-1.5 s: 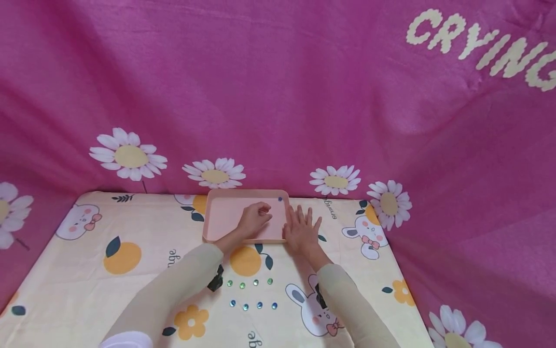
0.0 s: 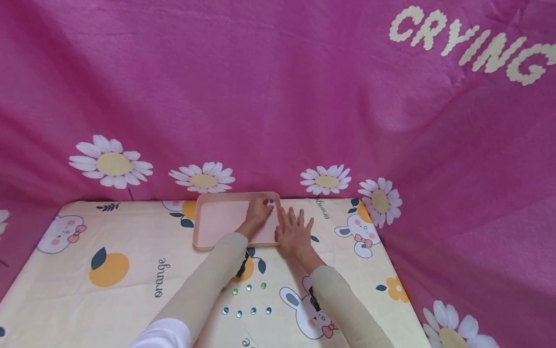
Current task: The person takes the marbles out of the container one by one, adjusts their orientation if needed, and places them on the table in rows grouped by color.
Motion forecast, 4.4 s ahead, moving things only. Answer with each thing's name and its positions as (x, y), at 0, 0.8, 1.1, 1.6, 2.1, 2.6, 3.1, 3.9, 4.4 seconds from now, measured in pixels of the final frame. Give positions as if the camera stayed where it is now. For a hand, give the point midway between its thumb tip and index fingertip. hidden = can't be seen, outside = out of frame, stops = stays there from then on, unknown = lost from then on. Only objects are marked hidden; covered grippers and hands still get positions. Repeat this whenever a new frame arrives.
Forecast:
blue glass marble: (271, 201) (273, 204) (271, 204) (265, 205) (247, 224) (222, 261) (211, 295) (212, 306) (211, 306)
left hand: (275, 202) (281, 206) (280, 206) (271, 203) (253, 222) (230, 257) (220, 290) (221, 300) (220, 300)

